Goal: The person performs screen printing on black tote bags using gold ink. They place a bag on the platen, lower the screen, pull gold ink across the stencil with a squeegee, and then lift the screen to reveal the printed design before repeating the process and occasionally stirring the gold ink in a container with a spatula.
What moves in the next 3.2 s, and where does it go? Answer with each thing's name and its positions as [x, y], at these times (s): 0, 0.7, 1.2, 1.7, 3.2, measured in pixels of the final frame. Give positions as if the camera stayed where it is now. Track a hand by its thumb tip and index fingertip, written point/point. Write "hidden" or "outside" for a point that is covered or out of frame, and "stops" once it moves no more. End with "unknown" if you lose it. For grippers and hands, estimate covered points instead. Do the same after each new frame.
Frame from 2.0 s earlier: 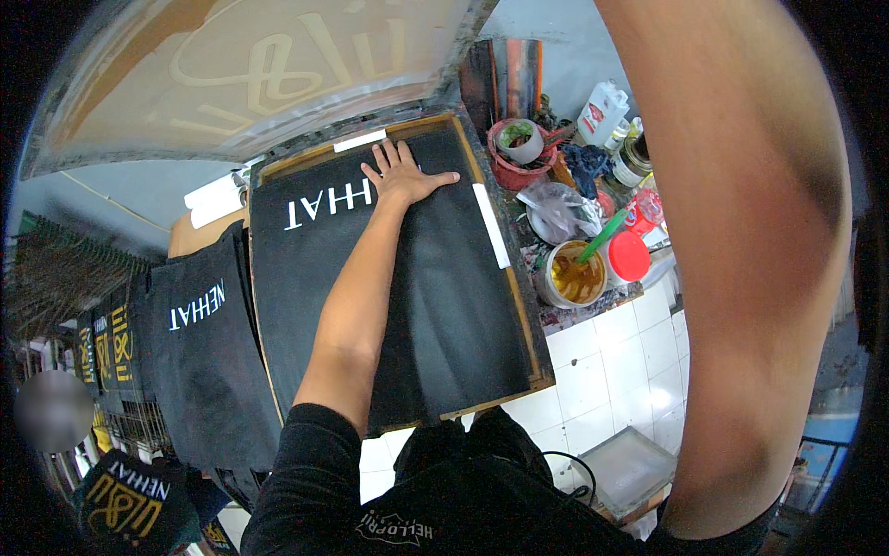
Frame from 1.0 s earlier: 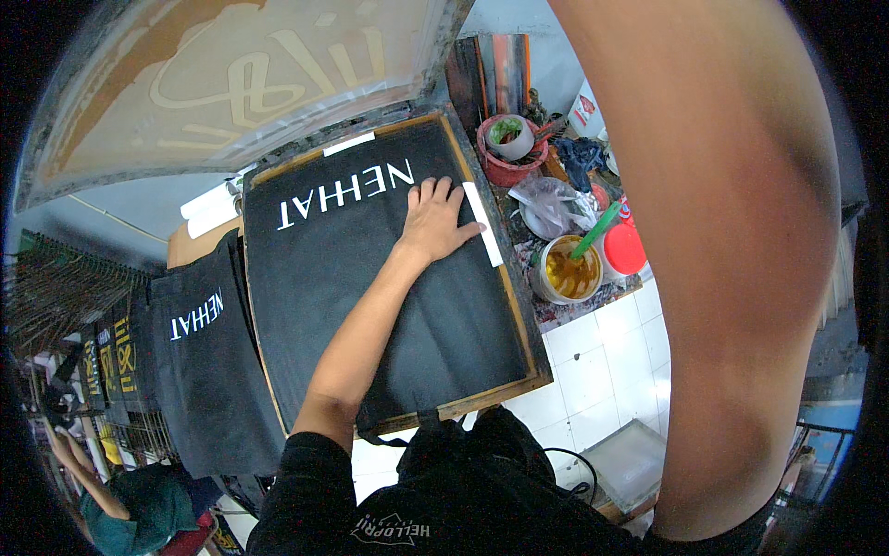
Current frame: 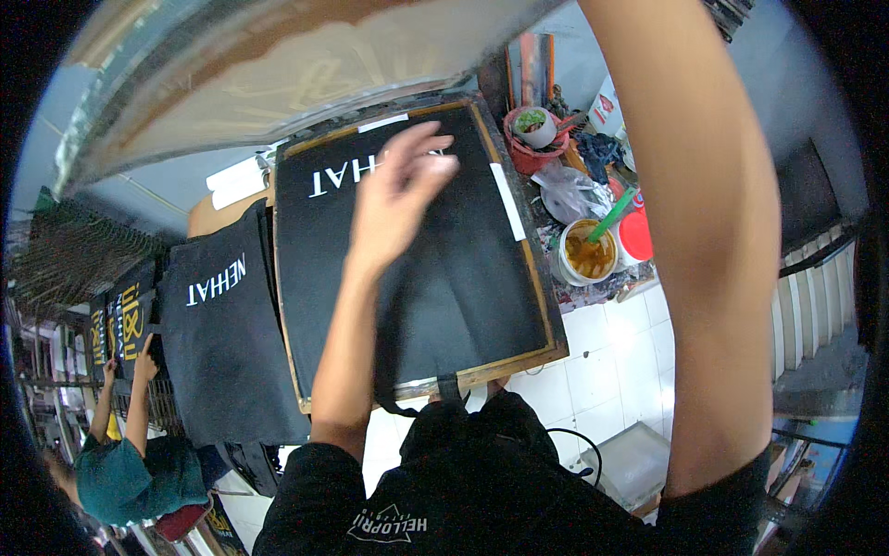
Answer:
screen printing frame with stencil: [299, 63] [368, 248] [374, 244] [377, 246] [374, 255]
wooden squeegee: hidden [392, 304] [391, 326] [355, 142] [402, 320]
left hand: [451, 163]/[434, 128] [372, 392]/[385, 388] [375, 403]/[388, 391] [367, 408]/[394, 403] [321, 349]/[311, 335]
right hand: outside [430, 314]/[430, 296] [438, 321]/[427, 308] [382, 151]/[380, 124] [433, 325]/[456, 299]

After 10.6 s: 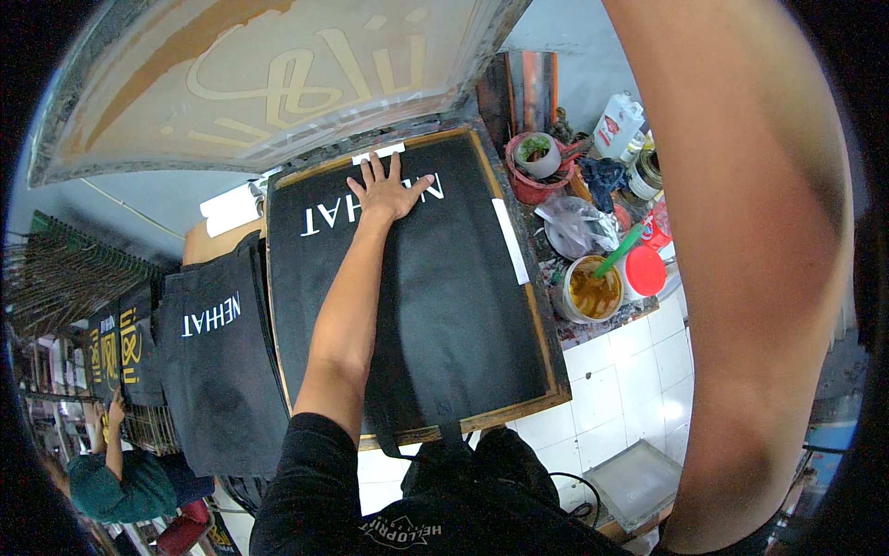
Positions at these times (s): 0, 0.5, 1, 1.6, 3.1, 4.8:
screen printing frame with stencil: hidden [285, 87] [381, 274] [390, 272] [388, 284] [296, 321]
wooden squeegee: hidden hidden [399, 382] [411, 410] [378, 204] [284, 282]
left hand: [432, 178]/[392, 154] [334, 150]/[338, 120] [360, 443]/[376, 441] [374, 444]/[387, 432] [310, 235]/[297, 225] [229, 418]/[115, 408]

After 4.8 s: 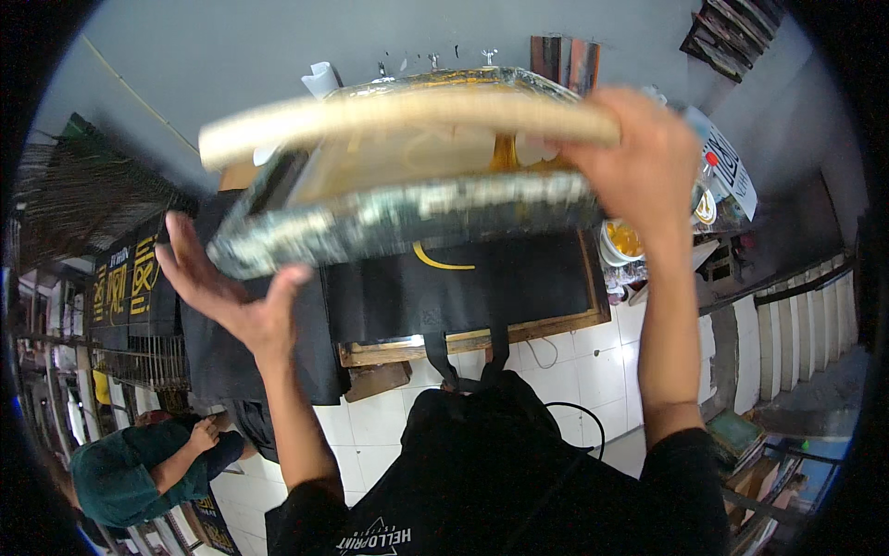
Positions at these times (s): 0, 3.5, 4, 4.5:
screen printing frame with stencil: [417, 167] hidden hidden [423, 8]
black NEHHAT tote bag: [236, 354] [463, 225] [463, 219] [473, 213]
left hand: [314, 261]/[160, 245] [524, 143]/[475, 104] [552, 199]/[535, 150] [557, 193]/[535, 135]

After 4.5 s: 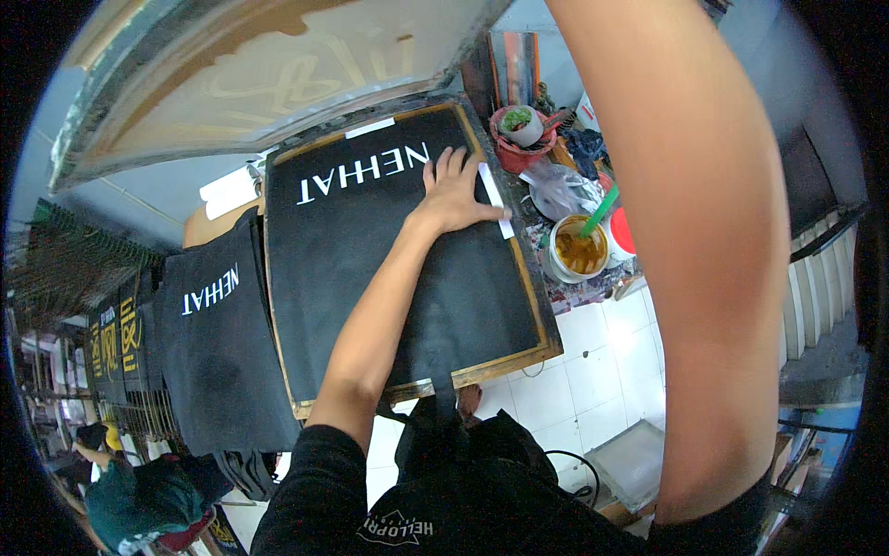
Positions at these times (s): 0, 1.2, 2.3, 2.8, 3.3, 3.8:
screen printing frame with stencil: [278, 63] [387, 235] [380, 247] stops
wooden squeegee: hidden [398, 343] [374, 163] [381, 226] [414, 350] [391, 366]
left hand: [499, 217]/[472, 154] [373, 404]/[388, 394] [306, 192]/[294, 186] [310, 256]/[299, 246] [322, 377]/[316, 360] [327, 403]/[234, 380]
right hand: outside [451, 334]/[448, 316] [377, 182]/[410, 151] [393, 241]/[426, 210] [441, 350]/[452, 327] [450, 353]/[441, 336]

